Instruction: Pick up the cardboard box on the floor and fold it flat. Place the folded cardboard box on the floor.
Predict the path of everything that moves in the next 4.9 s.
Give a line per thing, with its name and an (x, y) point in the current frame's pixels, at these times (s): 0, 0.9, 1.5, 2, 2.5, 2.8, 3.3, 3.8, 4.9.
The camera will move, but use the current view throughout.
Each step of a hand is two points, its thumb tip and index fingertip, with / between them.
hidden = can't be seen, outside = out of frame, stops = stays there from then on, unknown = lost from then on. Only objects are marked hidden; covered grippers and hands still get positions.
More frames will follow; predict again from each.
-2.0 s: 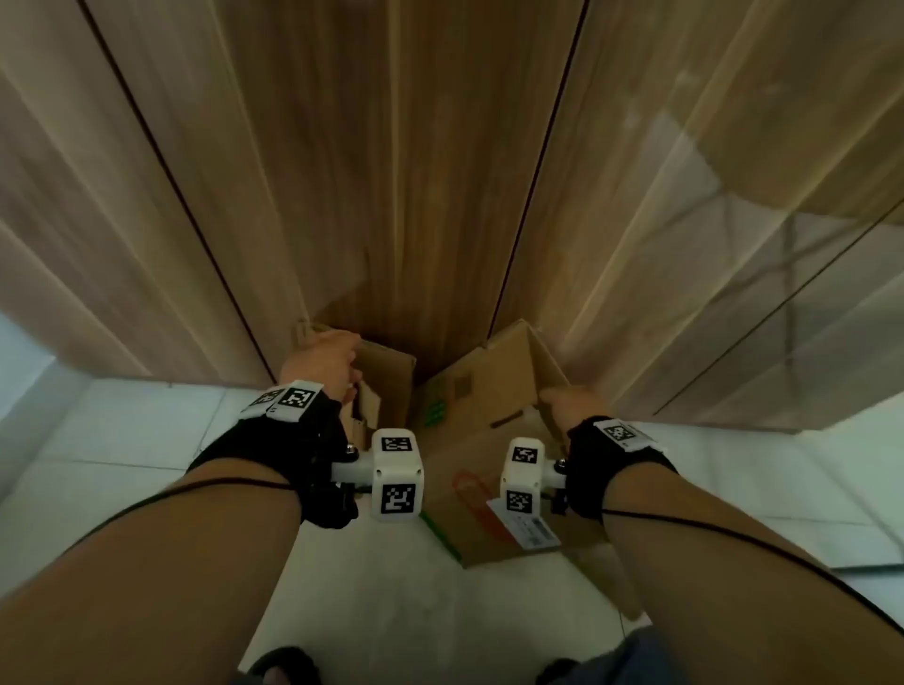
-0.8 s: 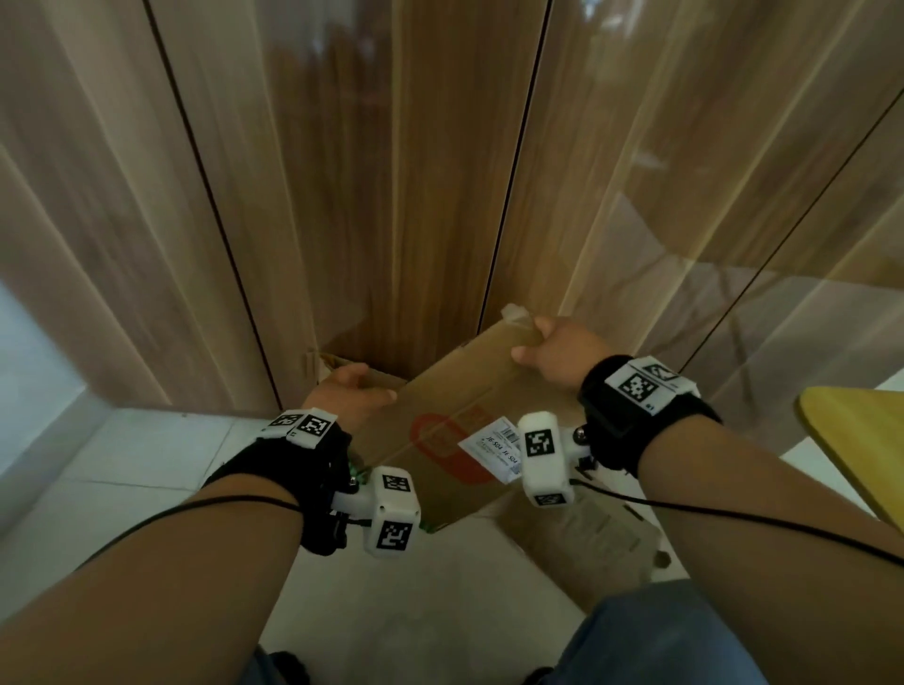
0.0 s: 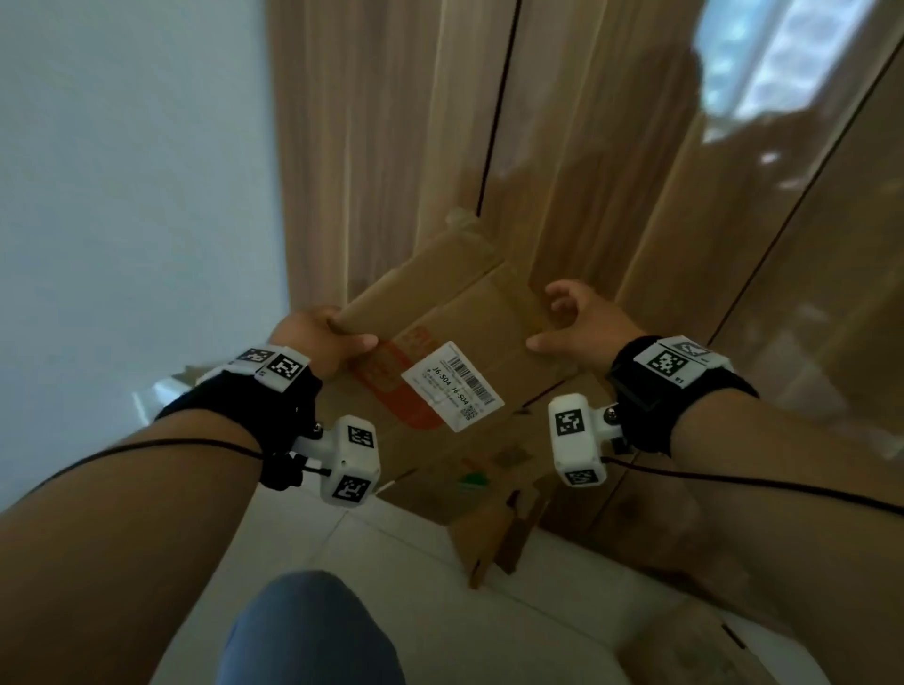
cardboard box with green tape and red logo: (445, 388) (314, 364) (311, 414) (326, 453) (320, 475) (306, 472) (298, 479) (304, 467) (282, 467)
cardboard box with orange tape: (501, 534) (501, 534) (501, 534) (501, 534) (501, 534) (501, 534) (501, 534) (501, 534) (490, 508)
left hand: (379, 334)/(360, 322) (257, 401)/(205, 405) (259, 461)/(245, 461) (284, 499)/(278, 494) (267, 524)/(249, 543) (259, 526)/(240, 550) (264, 520)/(257, 527) (289, 520)/(281, 525) (374, 493)/(365, 482)
right hand: (523, 344)/(541, 292) (395, 332)/(406, 328) (381, 378)/(391, 375) (412, 454)/(431, 445) (420, 464)/(437, 458) (399, 484)/(416, 475) (365, 526)/(370, 521) (362, 516)/(373, 499) (478, 447)/(489, 429)

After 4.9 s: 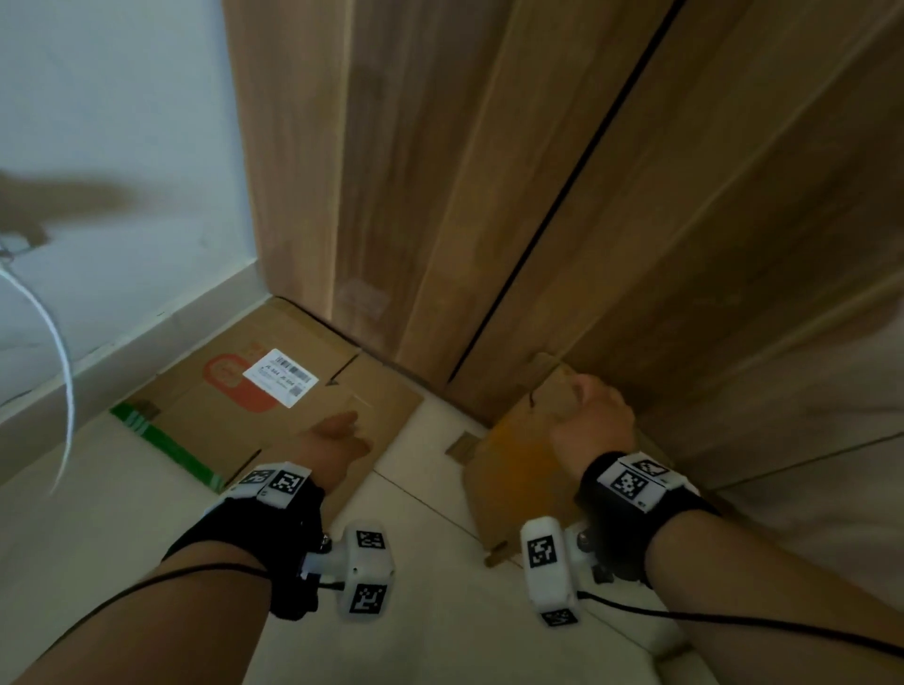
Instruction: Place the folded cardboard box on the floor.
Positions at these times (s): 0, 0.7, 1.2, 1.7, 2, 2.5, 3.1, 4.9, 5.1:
cardboard box with orange tape: (525, 466) (504, 455) (462, 414) (402, 404) (357, 400) (348, 399) (348, 379) hidden (290, 423)
left hand: (364, 449)/(352, 421) (469, 504)/(440, 414) (392, 424)/(394, 403) (317, 421)/(310, 422) (310, 404)/(297, 423) (264, 368)/(349, 380) (307, 406)/(301, 381) unknown
right hand: (553, 413)/(570, 379) (553, 425)/(551, 421) (529, 334)/(519, 345) (478, 395)/(501, 393) (403, 394)/(407, 373) (350, 415)/(350, 378) (411, 416)/(433, 400) (327, 485)/(353, 437) (347, 473)/(368, 434)

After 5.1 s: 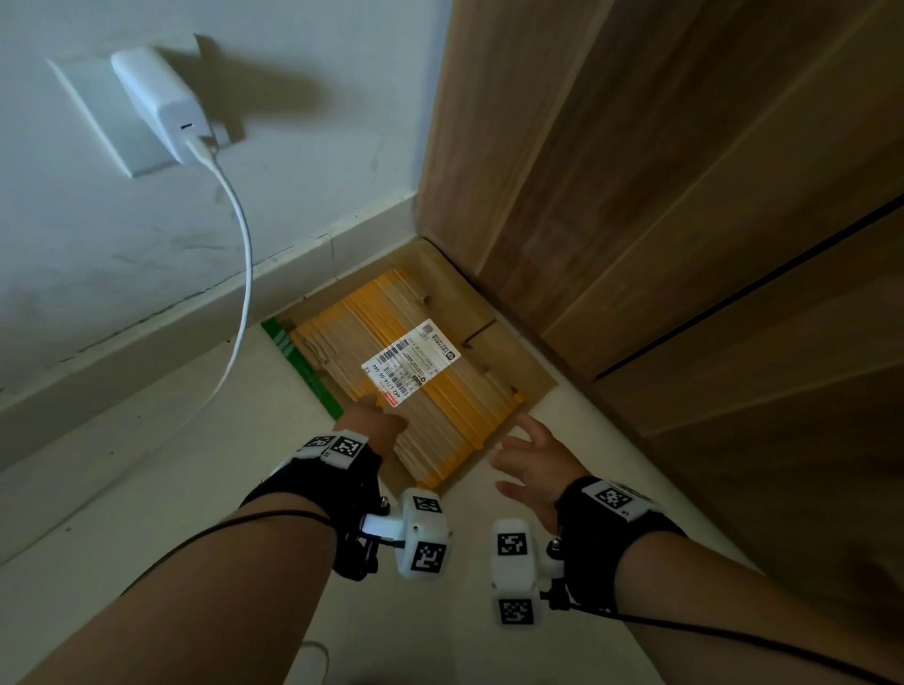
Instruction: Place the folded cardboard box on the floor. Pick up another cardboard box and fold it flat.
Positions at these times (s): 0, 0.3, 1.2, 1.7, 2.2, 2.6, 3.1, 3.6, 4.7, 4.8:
cardboard box with orange tape: (407, 370) (437, 375) stops
brown cardboard box with black printed text: outside outside outside outside outside outside outside (798, 639) (616, 207) (639, 188)
left hand: (405, 422)/(375, 401) (458, 412)/(426, 382) outside outside outside outside outside (879, 671)/(769, 627) unknown
right hand: (486, 456)/(508, 415) (541, 464)/(562, 429) outside outside outside outside outside outside unknown

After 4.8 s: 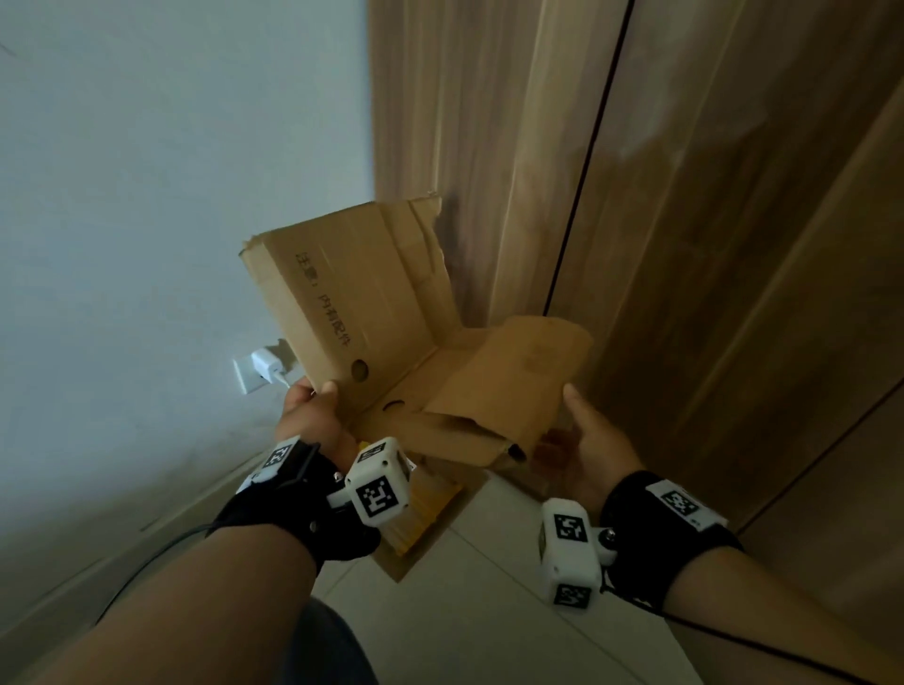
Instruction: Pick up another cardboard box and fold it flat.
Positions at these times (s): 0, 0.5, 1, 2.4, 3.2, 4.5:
brown cardboard box with black printed text: (421, 360) (454, 343) (447, 363) (456, 329) (464, 334) (410, 344)
left hand: (325, 382)/(330, 374) (356, 399)/(365, 371) (383, 395)/(384, 391) (410, 416)/(356, 345) (383, 411)/(378, 368) (382, 368)/(379, 367)
right hand: (558, 390)/(545, 404) (540, 387)/(551, 369) (475, 442)/(535, 341) (520, 373)/(547, 345) (519, 380)/(527, 365) (413, 406)/(429, 390)

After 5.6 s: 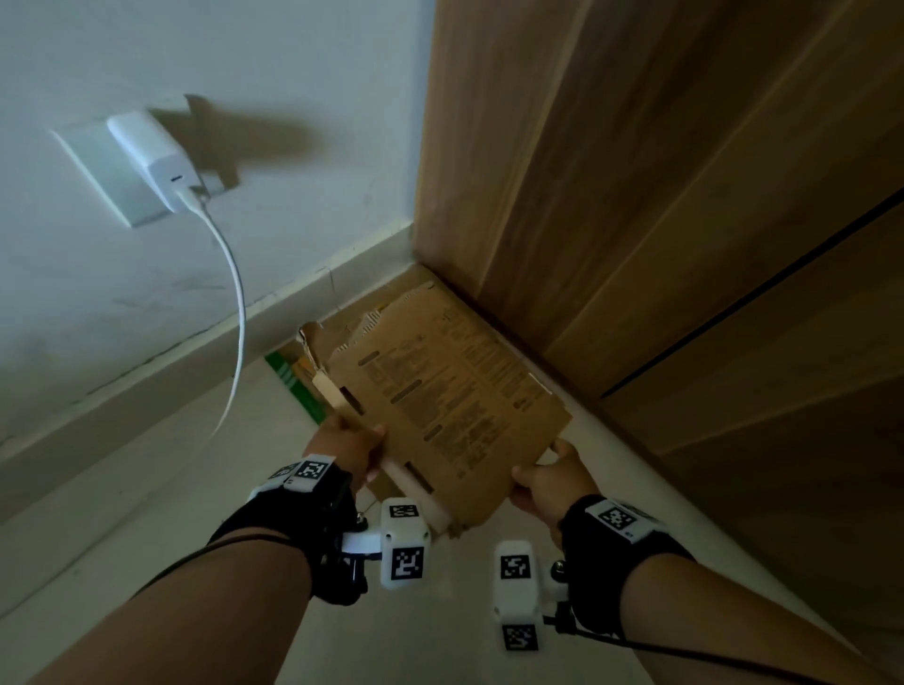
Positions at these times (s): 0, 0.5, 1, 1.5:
left hand: (385, 427)/(372, 423) (382, 437)/(349, 423) (405, 444)/(360, 396) (393, 438)/(344, 402)
right hand: (513, 471)/(545, 438) (476, 472)/(511, 434) (468, 487)/(495, 460) (474, 484)/(506, 461)

